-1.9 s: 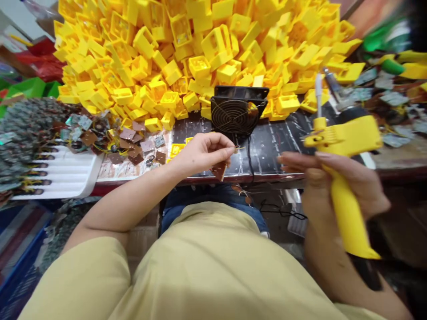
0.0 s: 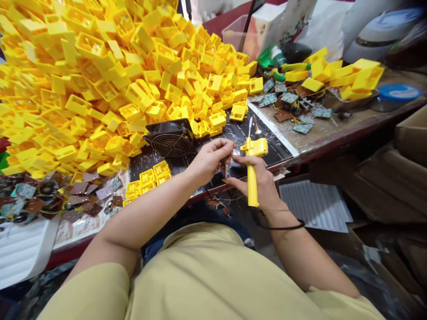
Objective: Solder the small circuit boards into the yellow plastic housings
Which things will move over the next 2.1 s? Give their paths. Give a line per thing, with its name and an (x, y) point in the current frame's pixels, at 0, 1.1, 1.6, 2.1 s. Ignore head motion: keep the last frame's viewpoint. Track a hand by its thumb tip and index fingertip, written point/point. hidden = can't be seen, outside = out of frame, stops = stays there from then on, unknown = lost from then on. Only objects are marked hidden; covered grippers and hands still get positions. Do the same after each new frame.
yellow soldering gun: (253, 164) (245, 153) (244, 151) (259, 155)
small brown circuit board with wires: (225, 164) hidden hidden (214, 171)
left hand: (237, 142)/(232, 149) (221, 160)/(220, 163) (220, 163)/(219, 164) (211, 166)/(212, 168)
right hand: (225, 178)/(238, 160) (226, 160)/(228, 150) (221, 159)/(229, 150) (239, 167)/(244, 158)

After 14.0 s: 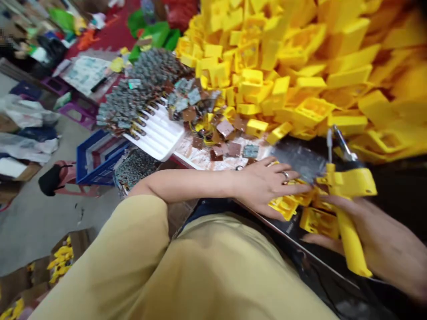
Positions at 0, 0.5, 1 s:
left hand: (279, 216)/(303, 187) (226, 125)/(218, 119) (246, 118)/(245, 115)

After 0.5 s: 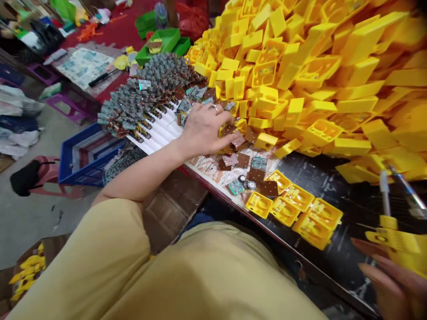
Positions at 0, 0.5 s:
left hand: (245, 136)/(234, 129) (274, 133)/(270, 129)

